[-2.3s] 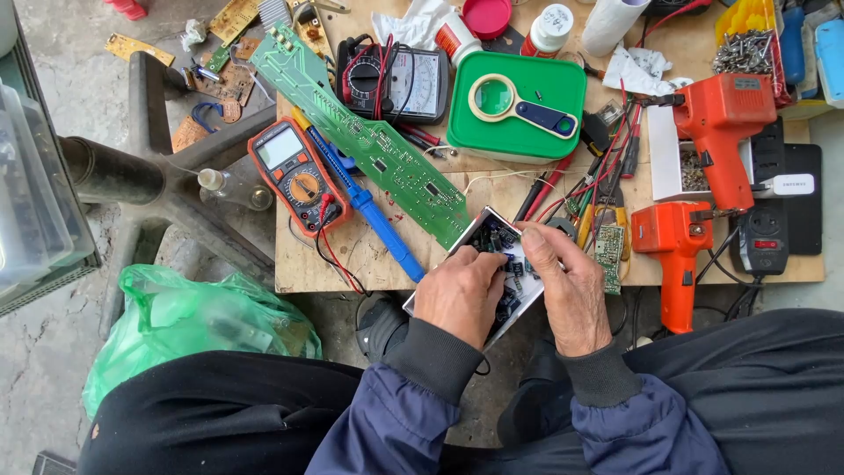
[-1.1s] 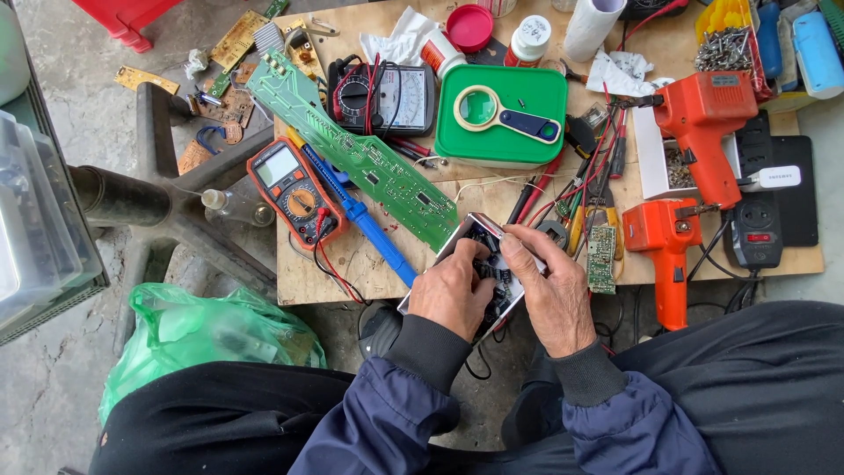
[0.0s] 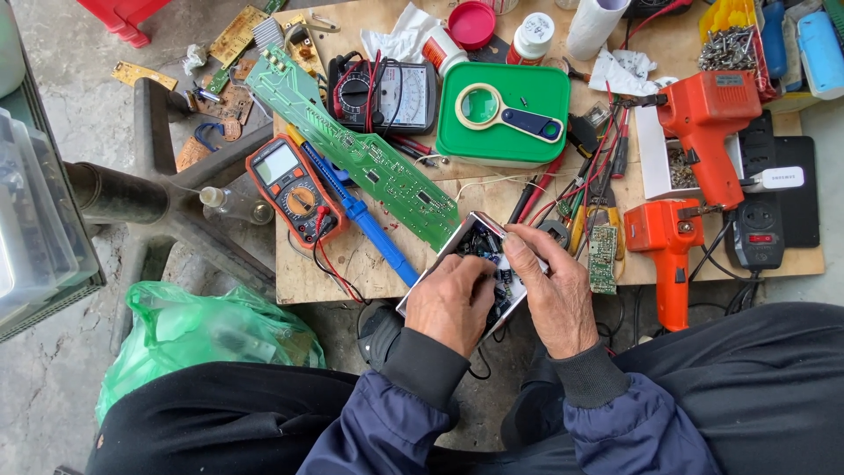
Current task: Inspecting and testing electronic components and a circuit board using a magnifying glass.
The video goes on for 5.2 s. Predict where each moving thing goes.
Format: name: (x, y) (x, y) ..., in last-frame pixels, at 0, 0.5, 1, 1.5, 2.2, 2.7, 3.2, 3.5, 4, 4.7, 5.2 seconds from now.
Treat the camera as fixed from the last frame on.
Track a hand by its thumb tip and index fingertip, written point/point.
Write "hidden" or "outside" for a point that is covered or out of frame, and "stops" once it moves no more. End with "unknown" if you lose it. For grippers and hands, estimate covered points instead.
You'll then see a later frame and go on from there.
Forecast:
small white cardboard box of capacitors: (480, 268) (482, 269) (480, 270) (496, 264) (530, 210) (477, 194) (484, 197) stops
small black capacitor: hidden hidden hidden hidden (341, 192) (422, 134) (504, 75) (462, 36) (485, 46) (490, 53) (492, 54)
left hand: (489, 281)/(492, 271) (487, 280)/(490, 268) (487, 275)/(488, 272) (496, 273)/(490, 264) (336, 210)/(320, 191) (368, 214)/(377, 209) (496, 73)/(496, 77) (444, 23)/(451, 45) (468, 50)/(476, 51) (479, 64)/(491, 56) (473, 43)/(480, 57)
right hand: (506, 233)/(506, 218) (502, 237)/(505, 222) (499, 237)/(504, 225) (534, 230)/(535, 225) (569, 228)/(598, 214) (511, 199)/(539, 189) (527, 69)/(502, 52) (479, 23)/(473, 17) (502, 36)/(494, 44) (510, 55)/(511, 46) (511, 51)/(514, 50)

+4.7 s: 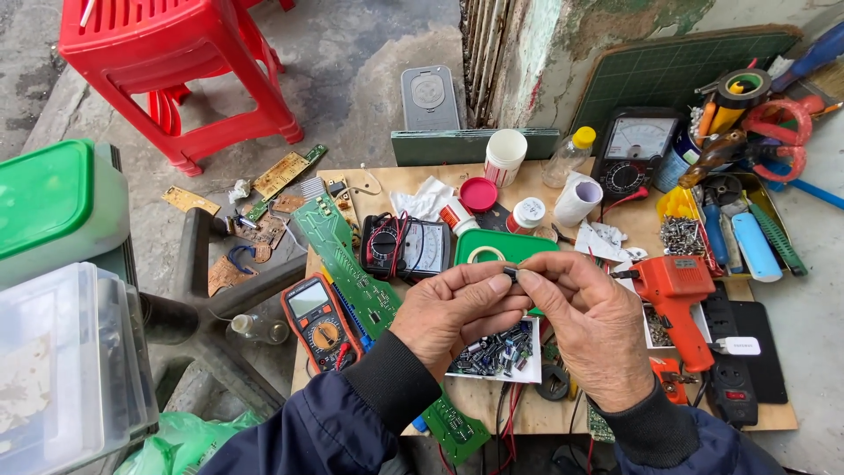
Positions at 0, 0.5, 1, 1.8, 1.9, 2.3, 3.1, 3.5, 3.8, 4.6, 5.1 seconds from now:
left hand: (504, 286)/(510, 271) (499, 272)/(503, 277) (496, 278)/(505, 273) (497, 282)/(509, 273) (496, 282)/(508, 273) (495, 283)/(506, 277) (496, 285)/(509, 274) (495, 281)/(507, 271) (487, 274)/(497, 267) (485, 277)/(479, 277) (507, 286)/(504, 281)

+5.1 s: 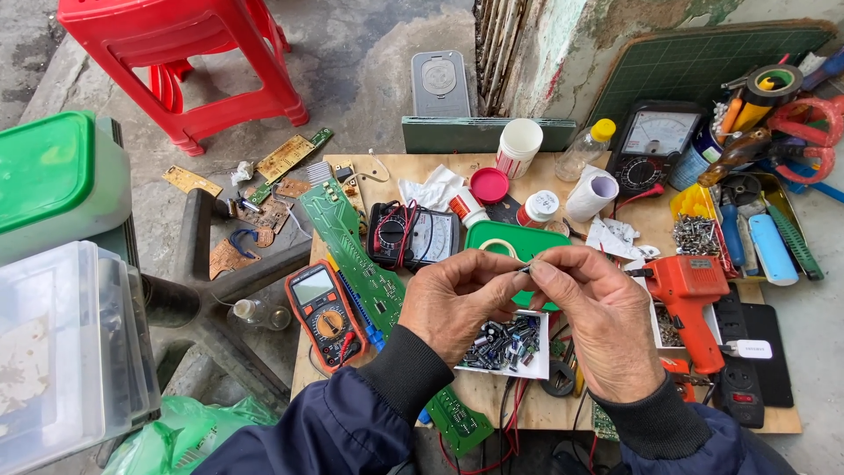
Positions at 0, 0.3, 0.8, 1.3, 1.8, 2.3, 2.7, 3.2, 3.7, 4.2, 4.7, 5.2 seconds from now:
magnifying glass with cream rim and blue handle: (504, 251) (504, 251) (504, 251) (504, 251) (504, 251) (504, 251) (504, 251) (504, 251) (504, 251) (516, 269) (533, 234) (544, 250)
small black capacitor: (525, 269) (523, 268) (520, 268) (519, 269) (515, 271) (513, 273) (505, 283) hidden hidden hidden (502, 282) (502, 282)
small black capacitor: hidden hidden hidden hidden hidden hidden hidden hidden (499, 270) (477, 260) (470, 256) (478, 244)
left hand: (525, 279)/(521, 273) (519, 276)/(518, 272) (518, 278)/(515, 272) (515, 277)/(513, 273) (513, 277)/(511, 272) (509, 280)/(509, 275) (473, 254)/(466, 246) (462, 267)/(460, 256) (491, 274)/(493, 261) (468, 259)/(468, 246) (463, 258)/(464, 244) (469, 251)/(473, 243)
right hand: (540, 270)/(536, 263) (540, 270)/(533, 265) (536, 273)/(530, 267) (535, 275)/(527, 269) (530, 275)/(524, 271) (528, 274)/(522, 271) (507, 282)/(508, 278) (514, 286)/(513, 281) (514, 268)/(511, 252) (522, 280)/(523, 262) (540, 250)/(544, 231) (549, 248)/(533, 254)

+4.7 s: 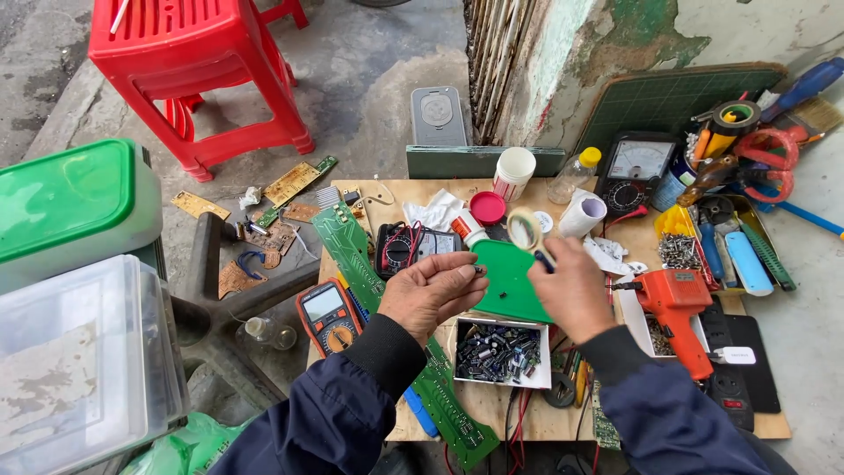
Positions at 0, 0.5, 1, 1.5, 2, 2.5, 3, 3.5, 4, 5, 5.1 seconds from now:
magnifying glass with cream rim and blue handle: (537, 248) (554, 251) (560, 259) (572, 253) (551, 284) (538, 293) (534, 294) stops
left hand: (474, 271)/(473, 259) (480, 264)/(482, 258) (480, 257)/(479, 260) (483, 264)/(492, 248) (488, 270)/(484, 253) (494, 278)/(485, 261) (500, 278)/(490, 266) (502, 281)/(490, 270) stops
right hand: (540, 266)/(543, 249) (552, 259)/(538, 265) (547, 265)/(529, 270) (561, 263)/(538, 267) (538, 288)/(513, 283) (524, 297)/(507, 304) (522, 299)/(502, 299) stops

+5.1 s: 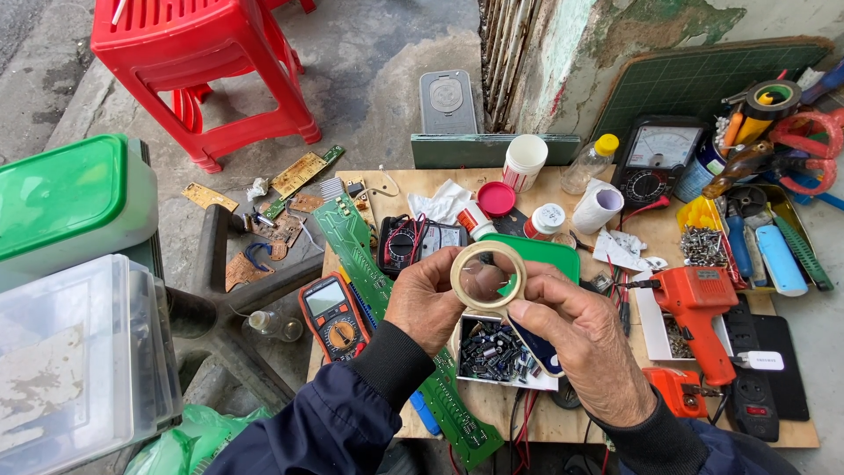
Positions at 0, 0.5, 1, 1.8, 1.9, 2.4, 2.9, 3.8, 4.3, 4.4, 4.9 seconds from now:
magnifying glass with cream rim and blue handle: (508, 309) (508, 310) (537, 284) (670, 239) (671, 245) (682, 259) (669, 253) (617, 240) (612, 241) (611, 240) (626, 242)
left hand: (496, 280)/(490, 270) (496, 280)/(492, 268) (481, 279)/(485, 266) (492, 349)/(480, 351) (479, 351)/(476, 351) (501, 358)/(508, 365) (499, 371)/(508, 350) (522, 365)/(523, 350) (531, 366)/(532, 360) (539, 365)/(532, 364) (541, 365)/(537, 361)
right hand: (512, 305)/(492, 305) (513, 305)/(493, 305) (540, 285)/(517, 263) (683, 237)/(650, 219) (686, 242)/(659, 247) (699, 258)/(664, 240) (670, 245)/(669, 272) (626, 234)/(613, 248) (621, 238)/(607, 237) (621, 236)/(605, 239) (633, 232)/(618, 239)

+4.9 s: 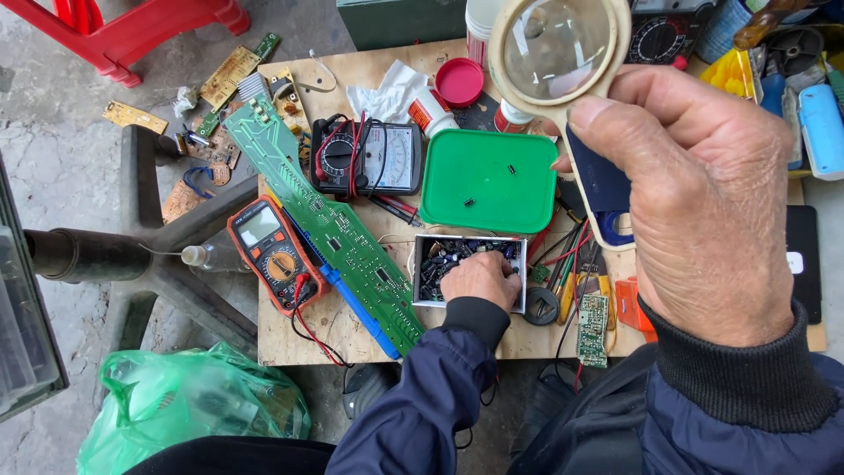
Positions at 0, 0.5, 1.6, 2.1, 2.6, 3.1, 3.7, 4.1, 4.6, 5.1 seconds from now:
magnifying glass with cream rim and blue handle: (574, 120) (605, 128) (543, 341) (528, 351) (512, 357) (513, 352) (473, 392) (473, 391) (472, 393) (468, 396)
small dark capacitor with wire leads: hidden (478, 274) (459, 319) (454, 319) (461, 322) (463, 322) (451, 324) (449, 324) (446, 324) hidden
left hand: (510, 281)/(507, 276) (477, 282)/(475, 276) (452, 339)/(449, 305) (456, 336)/(446, 309) (459, 341)/(452, 314) (459, 340)/(452, 312) (454, 336)/(445, 305) (457, 336)/(448, 306) (459, 338)/(443, 310) (461, 340)/(444, 317)
right hand: (583, 101)/(564, 117) (618, 118)/(589, 135) (548, 346)/(527, 321) (534, 354)/(507, 322) (517, 357)/(486, 320) (517, 352)/(485, 315) (475, 392)/(472, 399) (475, 392)/(471, 397) (474, 393)/(468, 400) (471, 397)/(468, 405)

